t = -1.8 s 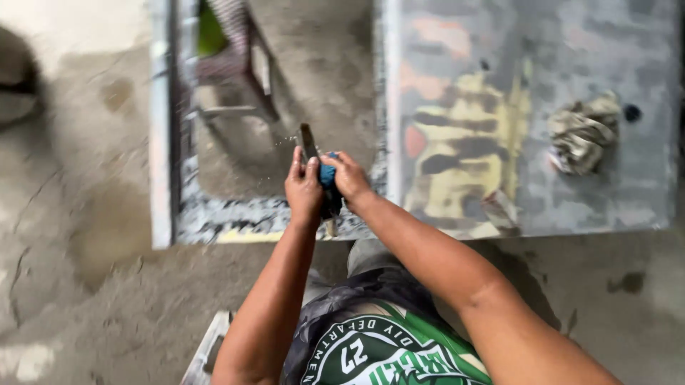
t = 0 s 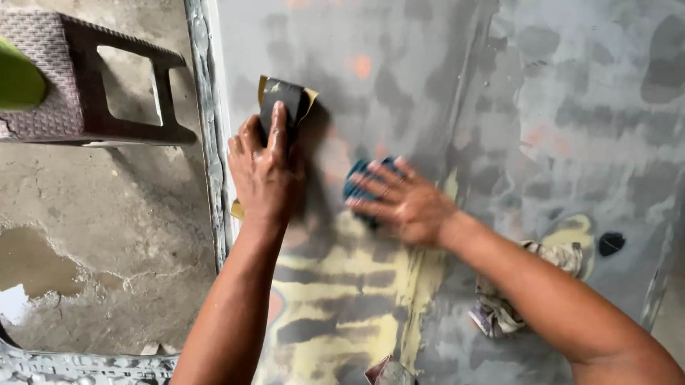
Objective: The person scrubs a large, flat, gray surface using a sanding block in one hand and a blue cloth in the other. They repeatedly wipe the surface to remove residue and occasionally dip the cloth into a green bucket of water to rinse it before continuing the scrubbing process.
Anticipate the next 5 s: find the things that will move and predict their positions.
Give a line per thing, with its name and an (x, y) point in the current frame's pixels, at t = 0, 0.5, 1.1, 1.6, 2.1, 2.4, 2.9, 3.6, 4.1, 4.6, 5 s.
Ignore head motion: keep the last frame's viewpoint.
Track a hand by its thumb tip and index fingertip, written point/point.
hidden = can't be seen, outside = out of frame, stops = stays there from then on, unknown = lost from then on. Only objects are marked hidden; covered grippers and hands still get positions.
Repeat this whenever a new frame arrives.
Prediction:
black sanding block with yellow sandpaper: (278, 128) (277, 119) (276, 125) (280, 215) (281, 236) (279, 237) (280, 237) (240, 278) (253, 273) (266, 280) (306, 270)
blue cloth: (371, 187) outside (394, 57) (484, 114) (479, 119) stops
left hand: (295, 149)/(279, 102) (289, 141)/(275, 98) (293, 153)/(278, 102) (284, 228)/(282, 195) (285, 252)/(282, 221) (286, 253)/(281, 223) (284, 258)/(284, 226) (259, 297)/(232, 274) (268, 296)/(246, 268) (280, 301)/(259, 271) (314, 293)/(304, 262)
right hand: (383, 222)/(353, 208) outside (370, 111)/(365, 78) (409, 133)/(424, 88) unknown

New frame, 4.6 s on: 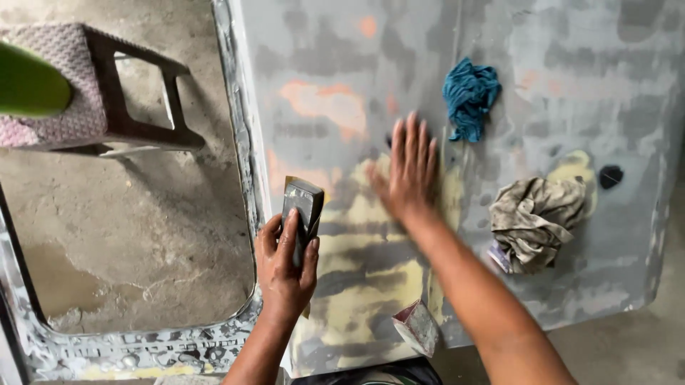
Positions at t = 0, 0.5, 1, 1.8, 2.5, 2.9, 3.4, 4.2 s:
black sanding block with yellow sandpaper: (300, 221) (334, 212) (339, 201) (356, 202) (366, 199) (406, 207) (408, 238) (508, 214)
left hand: (313, 242)/(293, 211) (343, 235)/(332, 202) (349, 223)/(335, 193) (364, 223)/(352, 191) (375, 221)/(363, 190) (410, 230)/(402, 196) (416, 259)/(408, 231) (517, 229)/(506, 206)
right hand: (368, 165)/(402, 122) (384, 64)/(424, 20) unknown

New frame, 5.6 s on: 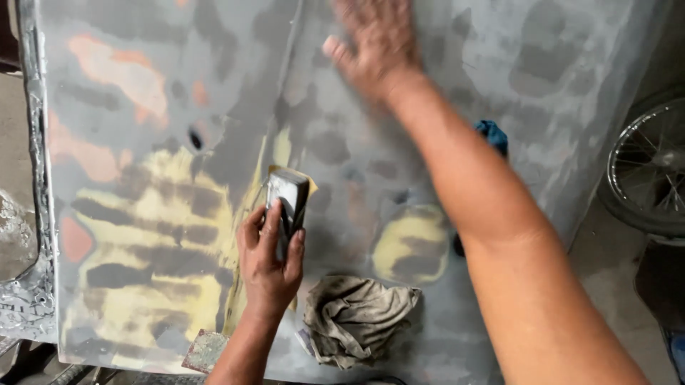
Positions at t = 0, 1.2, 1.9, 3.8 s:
black sanding block with yellow sandpaper: (286, 212) (297, 23) (312, 16) (352, 142)
blue cloth: (491, 137) (535, 138) (540, 133) (512, 99)
left hand: (299, 235)/(278, 203) outside (364, 22)/(365, 3) (354, 167)/(363, 129)

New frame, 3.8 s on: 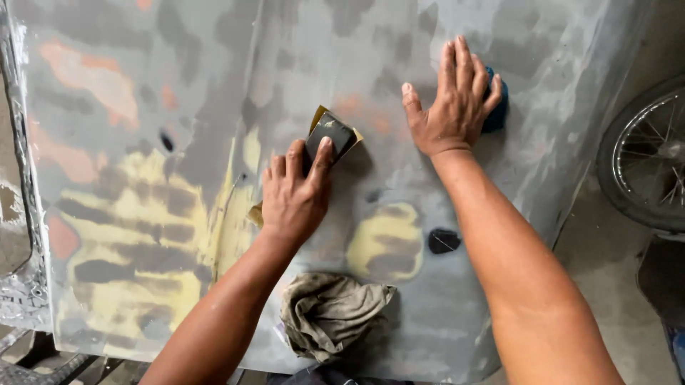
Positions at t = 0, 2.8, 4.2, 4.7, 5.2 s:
black sanding block with yellow sandpaper: (319, 152) hidden hidden (339, 158) (332, 110)
blue cloth: (488, 101) (492, 100) (500, 87) (503, 109) (460, 256)
right hand: (406, 87)/(451, 43) (408, 89)/(449, 47) (419, 86)/(452, 45) (416, 90)/(450, 47) (385, 239)/(402, 199)

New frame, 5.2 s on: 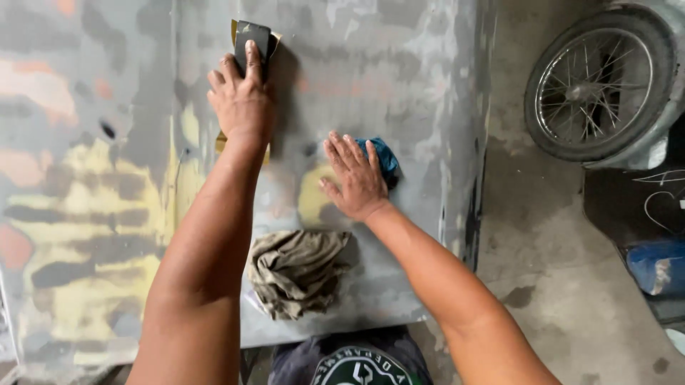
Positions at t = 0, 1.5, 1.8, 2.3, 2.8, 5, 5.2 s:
black sanding block with yellow sandpaper: (252, 70) (394, 159) (383, 152) (314, 63) hidden (228, 48) (284, 59)
blue cloth: (376, 163) (413, 83) (354, 0) outside outside outside outside
left hand: (269, 85)/(252, 41) (410, 168)/(388, 150) (393, 158)/(376, 138) (321, 72)/(304, 36) unknown
right hand: (325, 181)/(329, 139) (430, 89)/(409, 86) (377, 2)/outside outside outside outside outside

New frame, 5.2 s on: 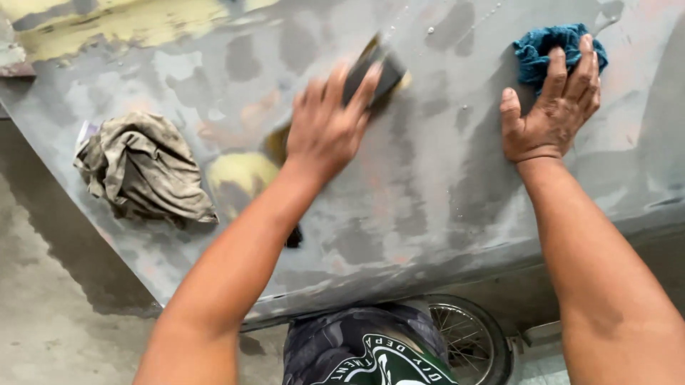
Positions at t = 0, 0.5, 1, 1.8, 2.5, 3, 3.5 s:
black sanding block with yellow sandpaper: (353, 98) (344, 33) (432, 94) (443, 101) (366, 48) (458, 56) outside
blue cloth: (559, 56) (556, 53) (535, 54) (404, 197) (247, 139) (257, 107) (261, 106)
left hand: (360, 113)/(375, 66) (364, 39)/outside (490, 110)/(424, 87) (395, 194)/(366, 173) (280, 131)/(236, 126) (274, 98)/(234, 89) (268, 96)/(241, 96)
right hand: (509, 92)/(557, 50) (508, 89)/(558, 45) (534, 87)/(545, 55) (450, 154)/(477, 99) (369, 73)/(345, 29) (466, 82)/(437, 42) (304, 58)/(315, 38)

